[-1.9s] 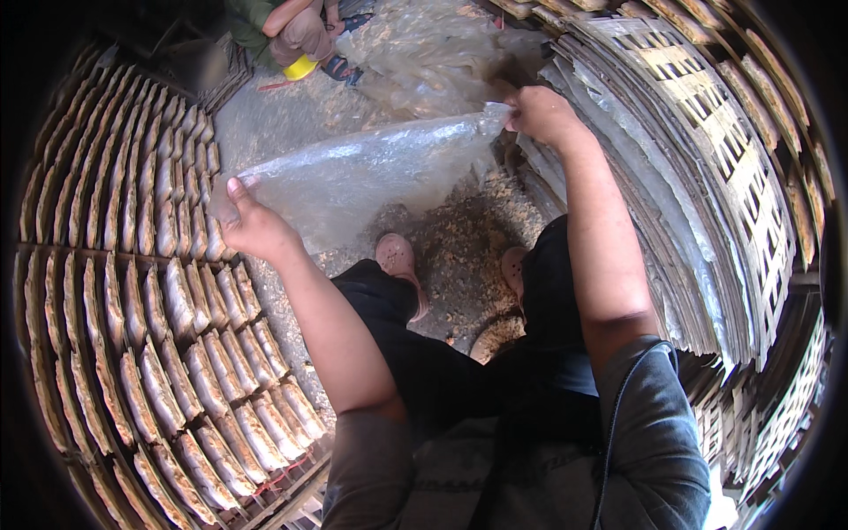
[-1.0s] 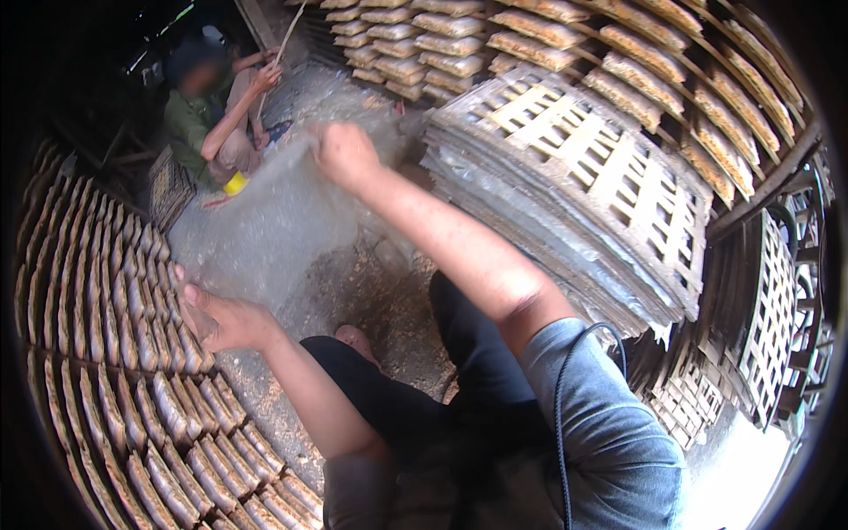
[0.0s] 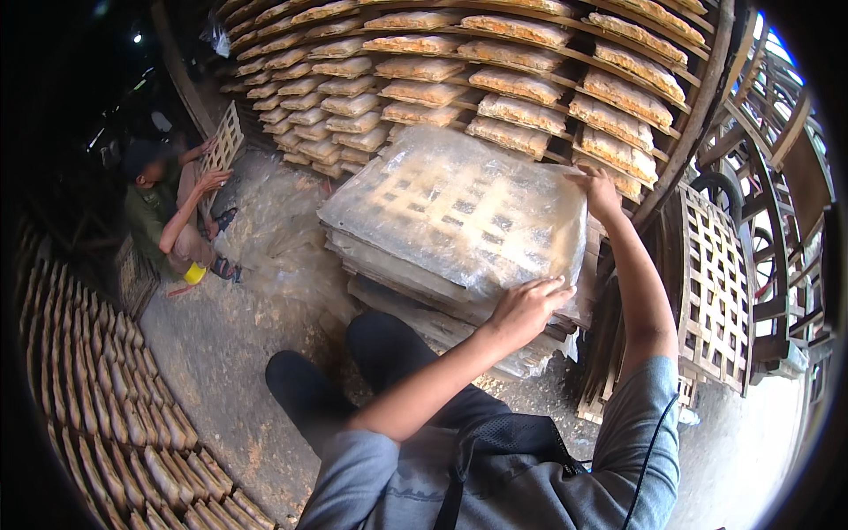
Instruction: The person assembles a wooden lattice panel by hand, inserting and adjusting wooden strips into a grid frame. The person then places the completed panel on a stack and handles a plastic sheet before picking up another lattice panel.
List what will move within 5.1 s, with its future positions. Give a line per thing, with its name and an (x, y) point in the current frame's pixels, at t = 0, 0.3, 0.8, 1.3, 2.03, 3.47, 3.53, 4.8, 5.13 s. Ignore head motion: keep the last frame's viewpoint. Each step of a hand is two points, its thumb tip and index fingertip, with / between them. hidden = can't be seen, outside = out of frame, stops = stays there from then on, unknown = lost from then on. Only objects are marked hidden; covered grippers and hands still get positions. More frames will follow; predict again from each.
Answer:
translucent plastic sheet: (457, 212) (469, 217) (476, 212) stops
woven wooden lattice panel: (716, 288) (716, 288) (720, 288) (753, 261) (732, 208) (233, 348) (237, 346) (326, 418) (320, 415)
left hand: (548, 303)/(571, 287) (556, 319)/(581, 303) (377, 295)/(380, 295) (278, 318)/(286, 313) (254, 310)/(248, 295) (166, 351)/(168, 352) (172, 350)/(174, 353) (269, 399)/(268, 400) (266, 396)/(265, 397)
right hand: (586, 189)/(568, 176) (617, 202)/(597, 172) (676, 297)/(690, 297) (731, 269)/(741, 276) (765, 270)/(786, 251) (308, 311)/(310, 308) (313, 305)/(314, 300) (338, 373)/(336, 369) (335, 370)/(334, 370)

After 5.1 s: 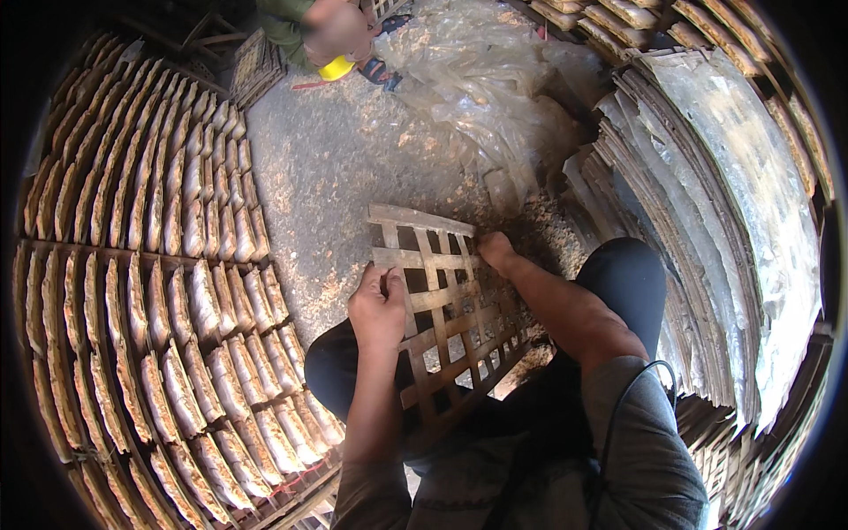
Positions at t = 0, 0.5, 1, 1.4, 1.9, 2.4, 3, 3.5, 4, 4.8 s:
left hand: (394, 273)/(391, 271) (394, 271)/(390, 270) (392, 272)/(387, 271) (397, 268)/(392, 270) (401, 263)/(396, 265) (404, 261)/(399, 264) (405, 260)/(400, 264) (418, 259)/(412, 265) stops
right hand: (478, 247)/(475, 245) (480, 252)/(474, 243) (473, 252)/(465, 245) (473, 244)/(467, 240) (467, 240)/(465, 236) (460, 235)/(455, 233) (463, 240)/(459, 235) (455, 226)/(457, 204) (458, 227)/(449, 208) (449, 225)/(450, 206)

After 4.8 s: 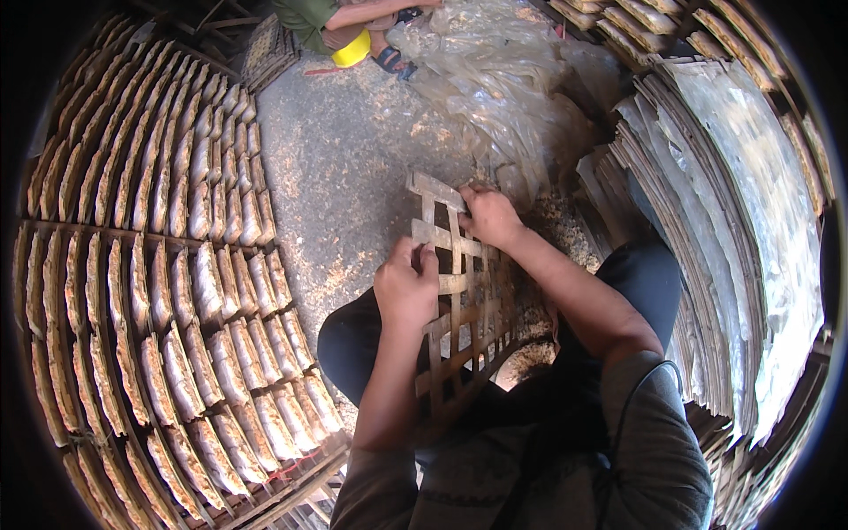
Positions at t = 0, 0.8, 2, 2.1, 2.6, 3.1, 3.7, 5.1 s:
woven wooden lattice panel: (464, 294) (465, 293) (452, 285) (448, 271) (438, 211) (454, 197) (436, 200) (445, 196)
left hand: (428, 246)/(422, 251) (428, 242)/(424, 247) (406, 227)/(406, 227) (397, 230)/(390, 210) (322, 286)/(310, 230) (360, 215)/(364, 205) (356, 214)/(359, 201) (369, 209)/(372, 195)
right hand: (462, 215)/(464, 196) (479, 209)/(455, 176) (457, 191)/(462, 170) (458, 177)/(466, 154) (516, 128)/(528, 104) (491, 228)/(507, 206) (463, 223)/(476, 193) (429, 259)/(430, 261)

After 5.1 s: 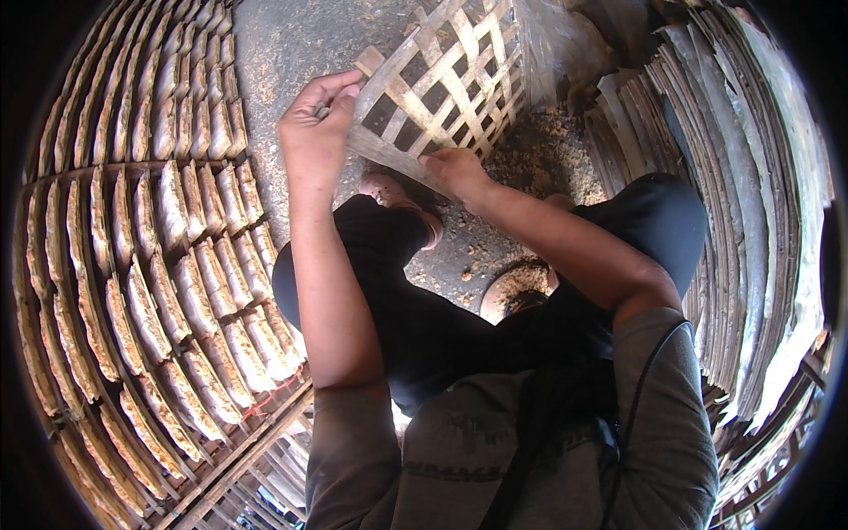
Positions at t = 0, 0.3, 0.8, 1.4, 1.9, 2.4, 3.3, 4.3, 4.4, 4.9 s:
woven wooden lattice panel: (448, 86) (450, 84) (447, 85) (448, 85) (451, 83) (452, 83) (448, 87) (419, 88) stops
left hand: (353, 89)/(357, 73) (354, 90)/(358, 74) (352, 90)/(356, 74) (352, 89)/(356, 75) (354, 89)/(359, 74) (353, 90)/(358, 76) (350, 80)/(353, 67) (314, 88)/(311, 78) stops
right hand: (420, 160)/(421, 164) (418, 161)/(420, 170) (431, 164)/(434, 159) (422, 157)/(417, 155) (419, 143)/(408, 139) (409, 147)/(408, 149) (463, 179)/(462, 177) (443, 189)/(444, 182) (442, 185)/(442, 182) (439, 176)/(437, 175)

